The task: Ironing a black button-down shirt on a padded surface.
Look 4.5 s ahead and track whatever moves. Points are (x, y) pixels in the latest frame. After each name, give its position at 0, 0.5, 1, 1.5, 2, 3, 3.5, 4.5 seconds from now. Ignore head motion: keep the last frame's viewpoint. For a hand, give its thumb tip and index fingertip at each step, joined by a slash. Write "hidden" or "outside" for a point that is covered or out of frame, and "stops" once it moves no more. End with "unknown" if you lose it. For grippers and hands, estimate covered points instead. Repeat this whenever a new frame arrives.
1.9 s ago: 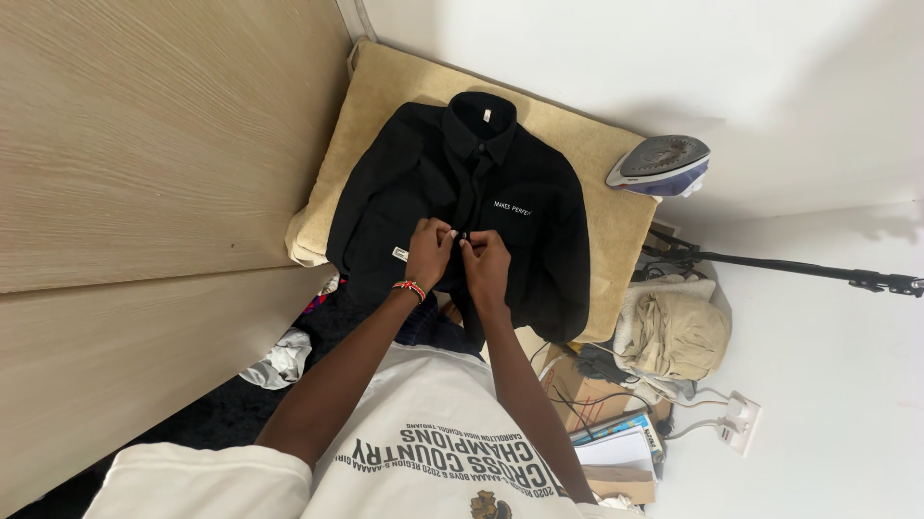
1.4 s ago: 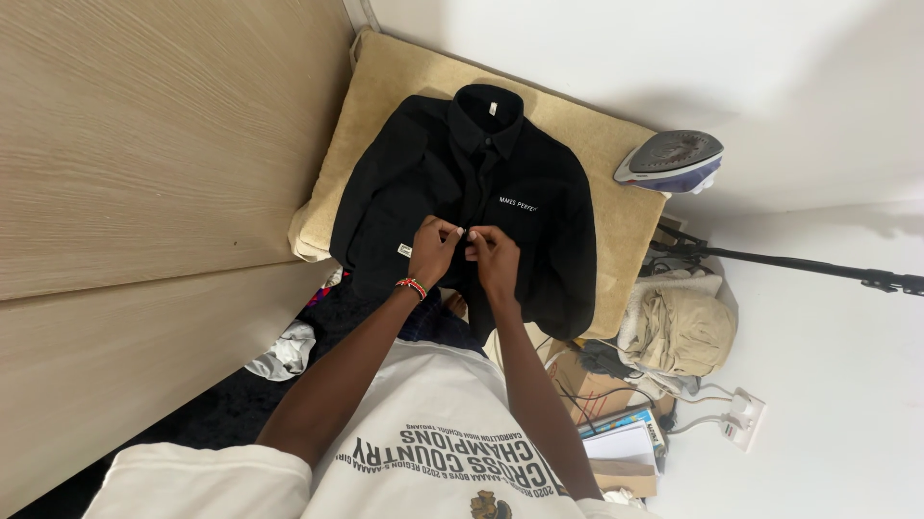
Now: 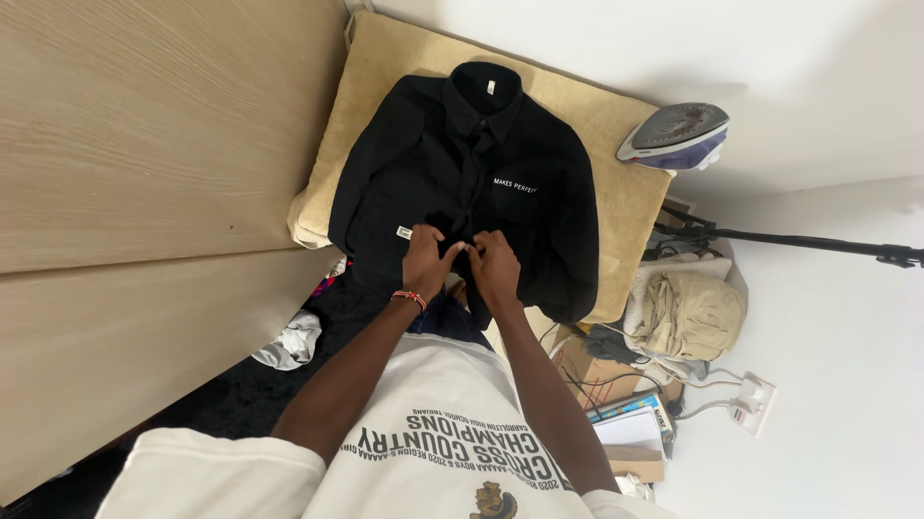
black button-down shirt: (468, 190) (468, 200) (454, 202) (470, 212) (477, 213) (492, 212) (481, 206) (477, 210)
left hand: (462, 242)/(439, 237) (416, 239)/(415, 233) (390, 217)/(387, 217) (319, 217)/(319, 216) (397, 275)/(400, 272) (440, 271)/(451, 267) (453, 272)/(440, 259) (462, 284)/(454, 281)
right hand: (469, 248)/(477, 240) (485, 240)/(491, 239) (449, 262)/(470, 253) (457, 251)/(474, 253) (461, 289)/(473, 286) (476, 279)/(489, 271) (457, 269)/(458, 265) (467, 289)/(477, 275)

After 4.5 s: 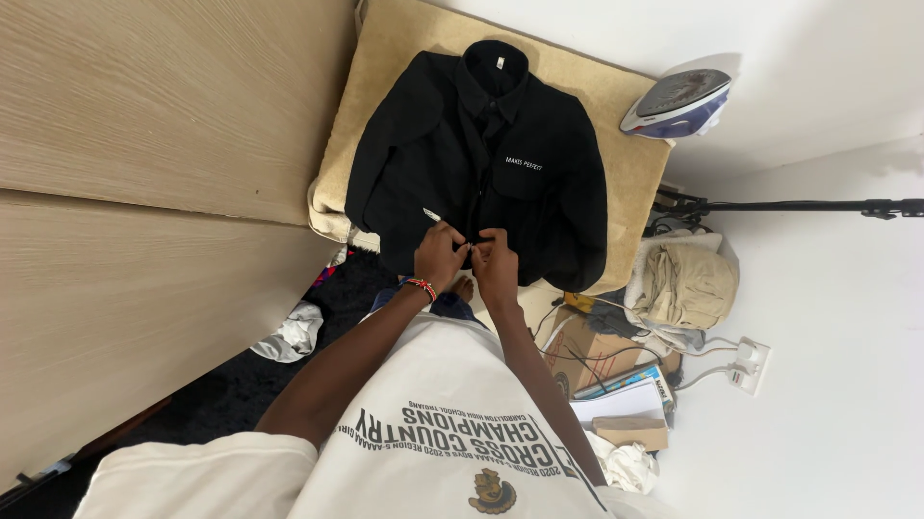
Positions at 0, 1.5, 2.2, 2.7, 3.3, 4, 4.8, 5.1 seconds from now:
left hand: (467, 246)/(459, 244) (466, 234)/(457, 225) (452, 257)/(453, 258) (438, 241)/(450, 233) (431, 274)/(435, 270) (431, 281)/(422, 272) (459, 292)/(453, 284) (459, 293)/(451, 281)
right hand: (473, 247)/(482, 233) (472, 242)/(484, 230) (494, 263)/(493, 257) (495, 274)/(495, 262) (495, 279)/(496, 263) (475, 287)/(477, 281) (466, 291)/(468, 281) (470, 287)/(468, 281)

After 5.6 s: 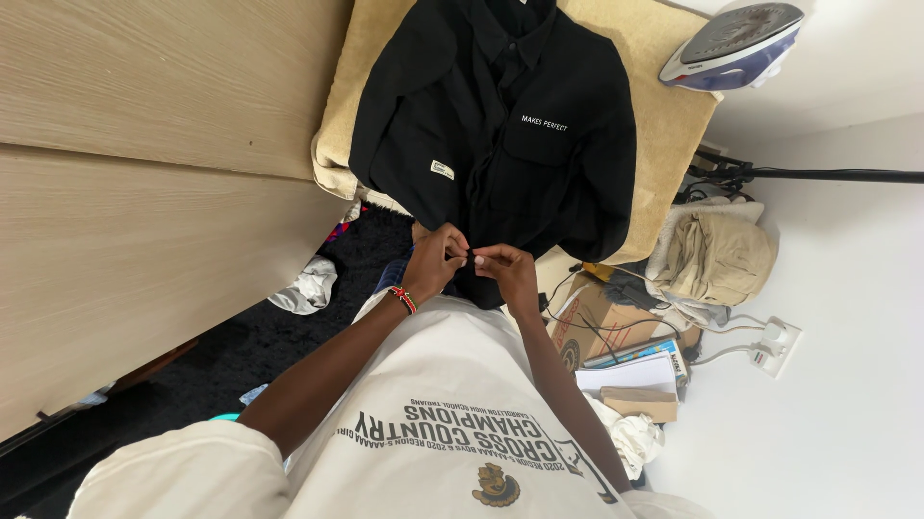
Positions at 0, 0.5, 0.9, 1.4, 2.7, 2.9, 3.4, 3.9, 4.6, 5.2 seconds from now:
black button-down shirt: (494, 130) (494, 126) (489, 128) (502, 127) (502, 127) (502, 127) (522, 126) (560, 103) (621, 67) (620, 127)
purple and white iron: (735, 48) (735, 48) (735, 48) (735, 48) outside outside outside stops
left hand: (465, 260)/(462, 245) (468, 253)/(461, 239) (471, 242)/(458, 229) (479, 189)/(469, 190) (631, 80)/(631, 76) (580, 14)/(582, 10) (486, 14)/(455, 9) outside outside outside
right hand: (479, 256)/(476, 251) (476, 256)/(477, 249) (467, 270)/(472, 257) (552, 204)/(545, 192) (787, 67)/(811, 31) (775, 74)/(802, 32) (695, 79)/(701, 54) (688, 43)/(694, 44) outside/(923, 18) (790, 105)/(788, 21)

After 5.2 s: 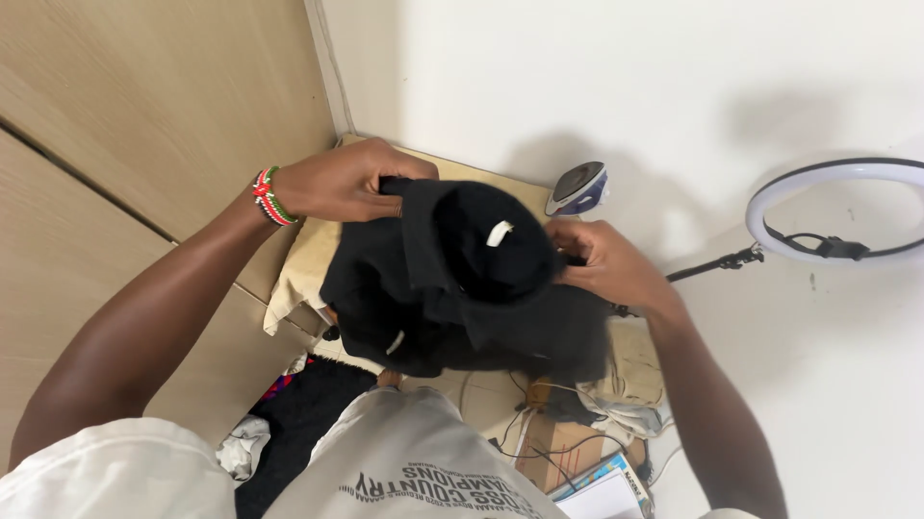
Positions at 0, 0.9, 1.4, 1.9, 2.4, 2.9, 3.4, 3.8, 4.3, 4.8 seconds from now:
black button-down shirt: (459, 296) (450, 282) (454, 271) (450, 294) (446, 329) (462, 289) (456, 298) (455, 294) (452, 279) (451, 275)
left hand: (407, 214)/(425, 209) (368, 186)/(358, 176) (332, 157)/(323, 151) (308, 215)/(301, 208) (350, 235)/(338, 232) (429, 198)/(417, 200) (383, 213)/(369, 228) (346, 264)/(332, 277) (321, 195)/(311, 201) (341, 180)/(339, 178)
right hand: (548, 279)/(537, 239) (580, 309)/(591, 298) (629, 265)/(653, 275) (672, 314)/(685, 315) (648, 335)/(649, 338) (598, 271)/(610, 278) (609, 311)/(624, 330) (612, 286)/(615, 291) (605, 279)/(608, 283) (598, 270)/(602, 264)

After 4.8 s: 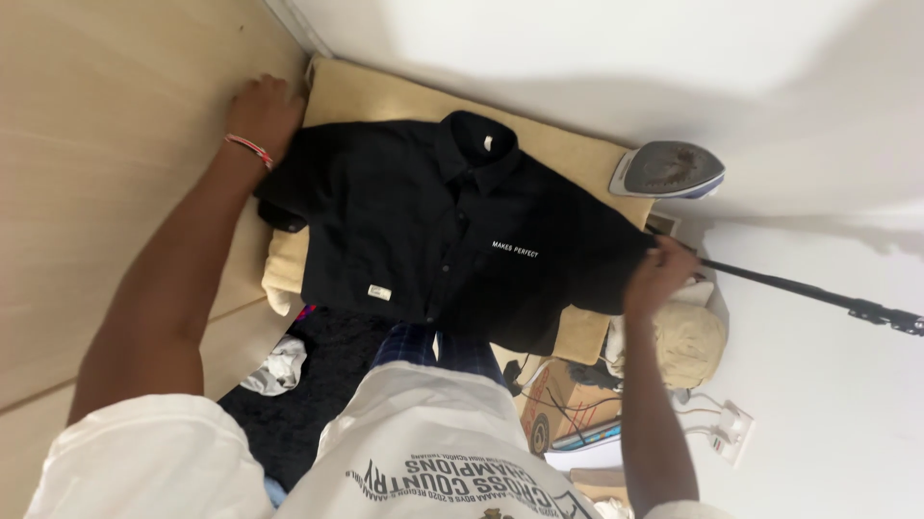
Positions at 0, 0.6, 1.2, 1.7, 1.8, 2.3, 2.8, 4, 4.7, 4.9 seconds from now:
black button-down shirt: (453, 238) (458, 233) (466, 213) (462, 214) (463, 217) (460, 221) (460, 221) (460, 221) (460, 221) (450, 227)
purple and white iron: (668, 170) (668, 170) (668, 170) (668, 170) (668, 170) (668, 170) (668, 170) (668, 170) (711, 170) (657, 187)
left hand: (290, 110)/(287, 107) (417, 129)/(413, 116) (428, 80)/(428, 78) (477, 207)/(464, 209) (469, 204)/(461, 210) (451, 225)/(443, 201) (386, 266)/(361, 230) (597, 251)/(606, 212) (560, 225)/(557, 225) (507, 142)/(497, 134)
right hand: (649, 249)/(656, 241) (528, 161)/(537, 153) (554, 121)/(561, 119) (497, 190)/(489, 168) (490, 193)/(487, 166) (499, 211)/(498, 184) (519, 284)/(554, 255) (683, 220)/(689, 215) (723, 182)/(745, 156) (668, 209)/(690, 184)

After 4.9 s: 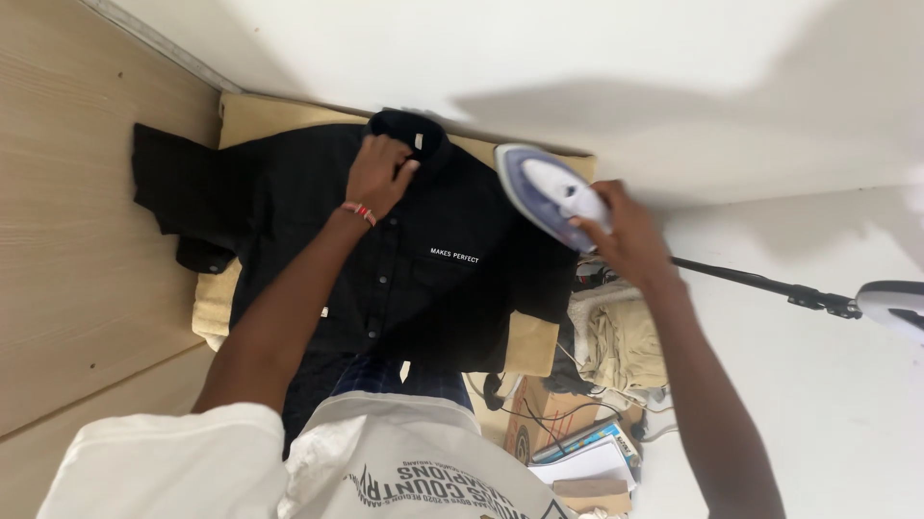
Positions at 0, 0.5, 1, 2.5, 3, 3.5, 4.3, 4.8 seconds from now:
black button-down shirt: (387, 248) (397, 255) (403, 257) (401, 254) (406, 256) (412, 272) stops
purple and white iron: (554, 198) (469, 237) (466, 225) (502, 240) (518, 260) (432, 256) (476, 363) (512, 425)
left hand: (415, 161)/(406, 153) (438, 173)/(434, 165) (437, 166)/(429, 170) (430, 189)/(428, 173) (455, 156)/(448, 150) (355, 287)/(336, 263) (389, 291)/(420, 264) (481, 331)/(478, 291)
right hand: (573, 217)/(595, 188) (462, 249)/(459, 216) (460, 236)/(465, 204) (494, 249)/(501, 223) (509, 271)/(513, 242) (416, 273)/(412, 242) (463, 380)/(468, 346) (506, 444)/(510, 408)

